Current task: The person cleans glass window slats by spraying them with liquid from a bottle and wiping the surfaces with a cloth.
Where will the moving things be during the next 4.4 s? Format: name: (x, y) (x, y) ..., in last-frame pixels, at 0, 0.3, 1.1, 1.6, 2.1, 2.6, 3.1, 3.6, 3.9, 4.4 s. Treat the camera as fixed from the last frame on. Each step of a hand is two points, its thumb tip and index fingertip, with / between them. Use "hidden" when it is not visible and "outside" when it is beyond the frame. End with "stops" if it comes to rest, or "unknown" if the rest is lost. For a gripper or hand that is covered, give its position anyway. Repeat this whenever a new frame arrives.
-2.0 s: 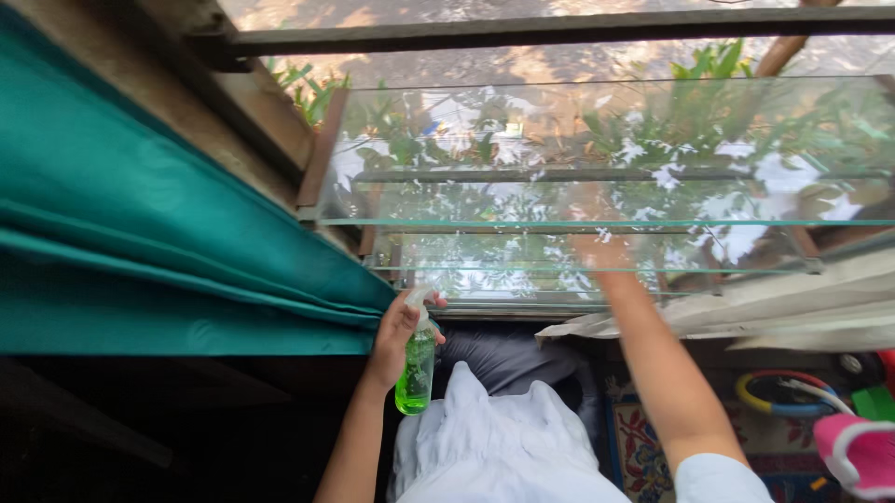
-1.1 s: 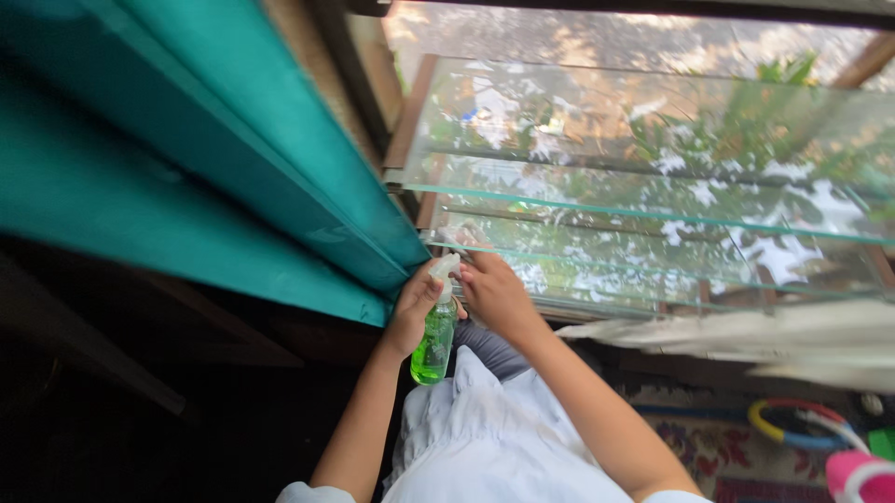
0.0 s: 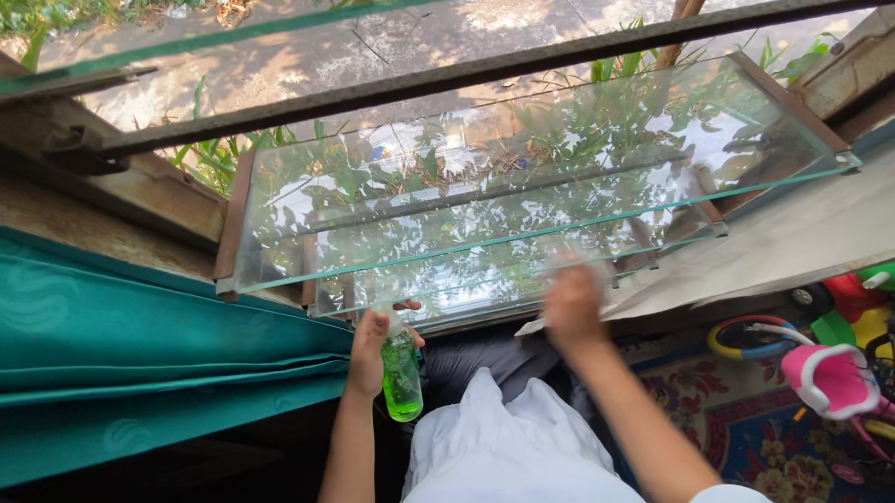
spray bottle with green liquid: (400, 370) (398, 369) (336, 406) (476, 384) (531, 385) (547, 379) (512, 341) (493, 337) stops
gray cleaning cloth: (576, 271) (516, 294) (411, 368) (535, 313) (584, 306) (598, 312) (624, 338) (554, 292) (612, 286) (597, 280)
left hand: (380, 316)/(405, 311) (372, 314)/(397, 306) (308, 357)/(330, 328) (504, 337)/(519, 322) (575, 339)/(578, 334) (592, 337)/(579, 336) (529, 292)/(540, 284) (503, 281)/(520, 283) stops
right hand: (551, 289)/(545, 279) (511, 289)/(500, 266) (400, 328)/(382, 326) (549, 294)/(528, 292) (630, 284)/(601, 256) (633, 309)/(599, 295) (654, 336)/(621, 311) (584, 282)/(576, 271) (623, 279)/(615, 257) (609, 282)/(606, 261)

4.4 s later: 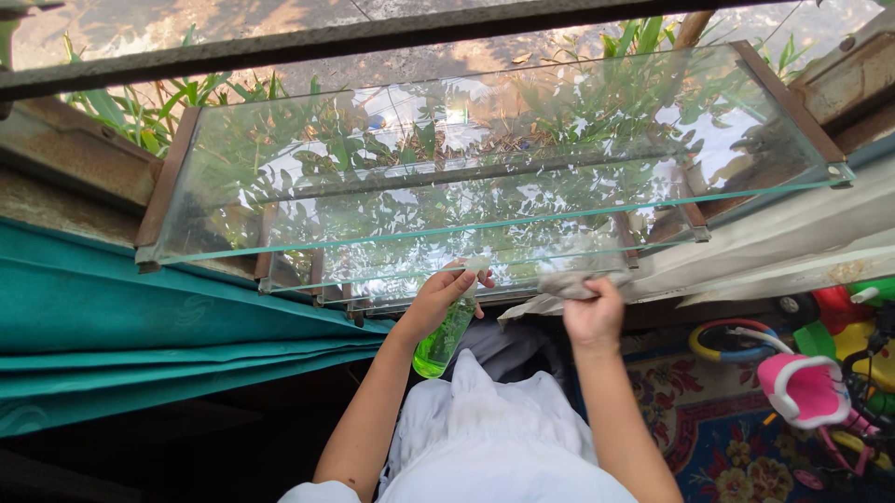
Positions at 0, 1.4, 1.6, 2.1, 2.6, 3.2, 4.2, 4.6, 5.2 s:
spray bottle with green liquid: (447, 328) (447, 325) (448, 325) (435, 327) (310, 354) (273, 365) (223, 373) (220, 373) (207, 377)
gray cleaning cloth: (576, 279) (529, 301) (605, 281) (593, 280) (567, 283) (421, 308) (489, 303) (418, 307) (336, 318)
left hand: (469, 272)/(490, 273) (474, 272)/(492, 276) (476, 273)/(495, 277) (461, 271)/(485, 274) (316, 301)/(339, 281) (279, 319)/(309, 296) (236, 326)/(272, 305) (230, 328)/(269, 303) (208, 334)/(241, 309)
right hand: (587, 283)/(588, 261) (553, 302)/(550, 281) (607, 284)/(610, 268) (588, 292)/(586, 262) (565, 287)/(568, 276) (438, 309)/(441, 287) (497, 300)/(501, 275) (439, 309)/(438, 286) (356, 320)/(353, 294)

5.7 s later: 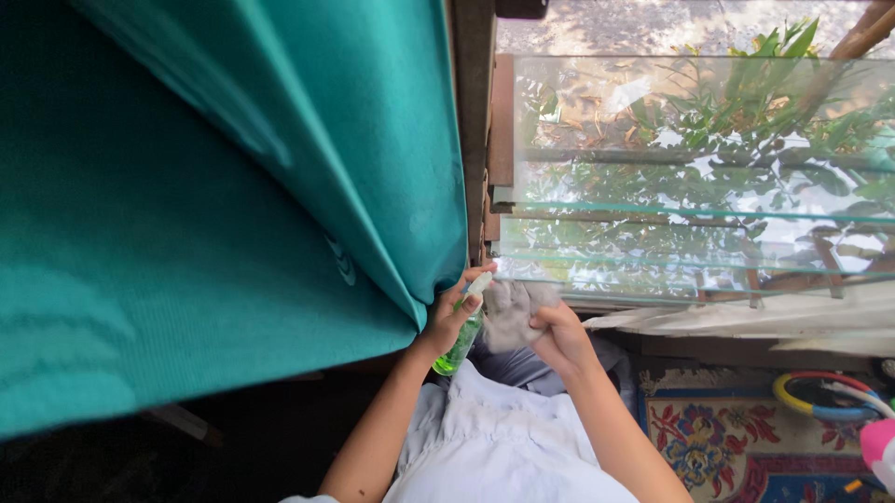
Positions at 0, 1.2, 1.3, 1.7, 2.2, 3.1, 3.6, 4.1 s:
spray bottle with green liquid: (460, 335) (507, 332) (508, 330) (525, 332) (531, 332) (530, 342) (504, 338) (625, 370)
gray cleaning cloth: (515, 310) (591, 298) (604, 297) (879, 331) (611, 285) (798, 251) (574, 272) (666, 291)
left hand: (478, 295)/(492, 272) (521, 290)/(526, 267) (524, 290)/(528, 266) (535, 292)/(533, 265) (535, 290)/(530, 266) (527, 291)/(523, 267) (491, 300)/(489, 272) (654, 320)/(655, 299)
right hand: (526, 317)/(513, 283) (619, 307)/(610, 281) (634, 307)/(619, 280) (875, 346)/outside (633, 306)/(620, 276) (778, 258)/(785, 234) (591, 304)/(580, 274) (703, 274)/(671, 242)

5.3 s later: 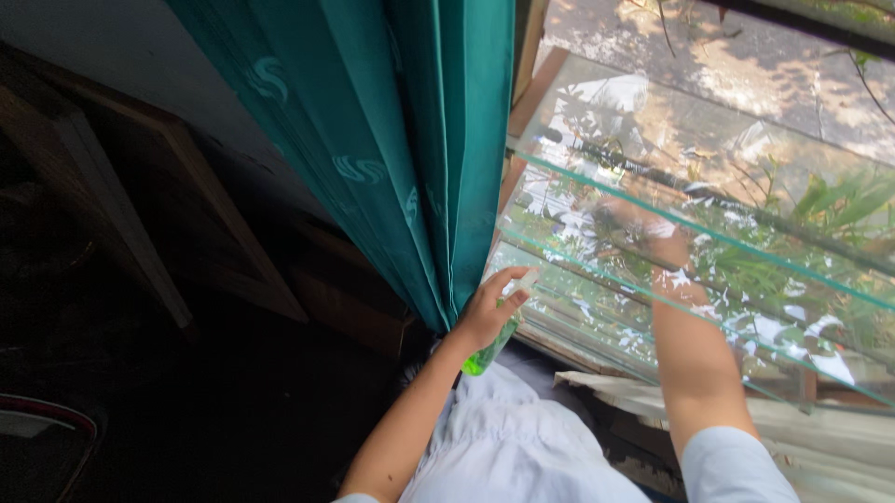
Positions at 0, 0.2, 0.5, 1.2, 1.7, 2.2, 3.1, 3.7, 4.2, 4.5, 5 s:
spray bottle with green liquid: (492, 335) (497, 337) (484, 332) (480, 324) (484, 324) (491, 336) (497, 340) (499, 350) (432, 350) (404, 327) (396, 314)
gray cleaning cloth: (632, 221) hidden hidden hidden hidden hidden (806, 320) (610, 266) (536, 263) (499, 261) hidden
left hand: (529, 294)/(530, 274) (529, 292)/(529, 273) (517, 294)/(520, 274) (513, 291)/(517, 269) (517, 291)/(524, 271) (522, 301)/(527, 283) (524, 304)/(527, 286) (529, 313)/(535, 292) (471, 311)/(487, 294) (436, 283)/(452, 276) (419, 269)/(440, 265)
right hand: (644, 180)/(638, 174) (601, 151)/(606, 145) (607, 166)/(620, 157) (612, 179)/(624, 169) (590, 181)/(601, 170) (647, 219)/(658, 209) (662, 240)/(673, 230) (606, 273)/(614, 261) (598, 295)/(613, 287) (505, 280)/(512, 261) (504, 243)/(511, 241)

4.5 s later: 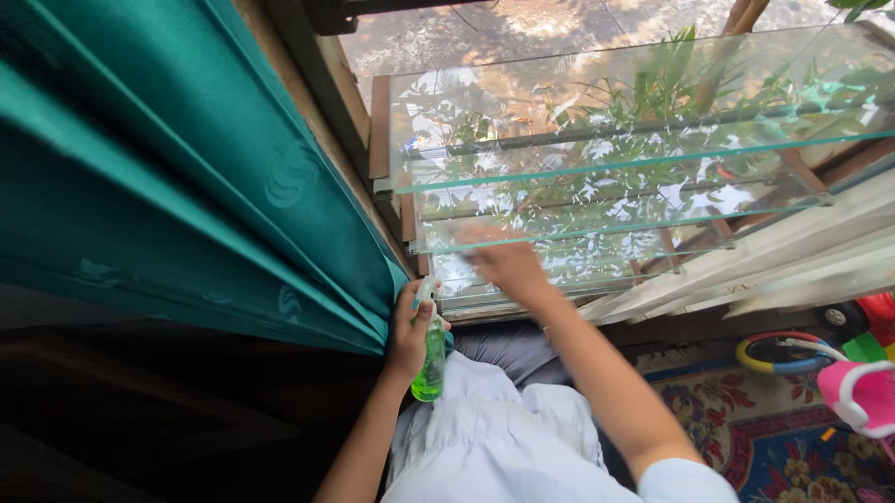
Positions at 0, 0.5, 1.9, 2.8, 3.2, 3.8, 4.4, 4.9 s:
spray bottle with green liquid: (428, 354) (414, 348) (475, 304) (480, 296) (485, 295) (495, 294) (509, 291) (596, 264)
gray cleaning cloth: (464, 246) hidden (536, 152) (546, 145) (537, 180) (520, 239) (580, 216) (752, 219)
left hand: (428, 299)/(436, 284) (407, 298)/(420, 282) (472, 247)/(479, 241) (478, 238)/(485, 231) (486, 241)/(489, 231) (493, 244)/(494, 234) (499, 242)/(499, 234) (597, 237)/(594, 218)
right hand: (480, 258)/(474, 238) (456, 229)/(460, 222) (524, 132)/(526, 123) (477, 138)/(475, 132) (550, 136)/(548, 133) (547, 246)/(534, 227) (581, 237)/(593, 197) (777, 200)/(758, 200)

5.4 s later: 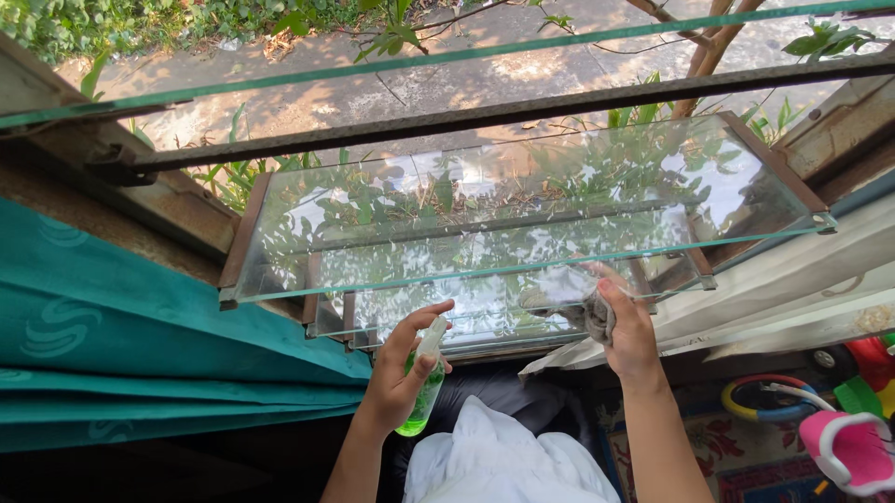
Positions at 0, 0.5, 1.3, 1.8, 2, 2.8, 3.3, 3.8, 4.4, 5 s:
spray bottle with green liquid: (421, 387) (513, 387) (502, 393) (366, 425) (334, 438) (303, 432) (361, 408) (390, 382) (374, 394) (266, 413)
gray cleaning cloth: (585, 299) (627, 362) (809, 350) (724, 321) (711, 300) (518, 297) (421, 295) (637, 188) (484, 297) (333, 313)
left hand: (431, 350)/(446, 319) (541, 340)/(555, 319) (532, 321)/(527, 322) (366, 354)/(380, 346) (320, 361)/(346, 357) (289, 376)/(319, 345) (350, 361)/(380, 328) (393, 319)/(417, 300) (359, 346)/(398, 320) (239, 364)/(282, 328)
right hand: (606, 281)/(582, 264) (672, 337)/(623, 323) outside/(840, 282) (774, 299)/(734, 260) (723, 290)/(714, 263) (563, 274)/(568, 273) (438, 310)/(444, 299) (637, 213)/(628, 187) (508, 315)/(493, 293) (365, 320)/(347, 296)

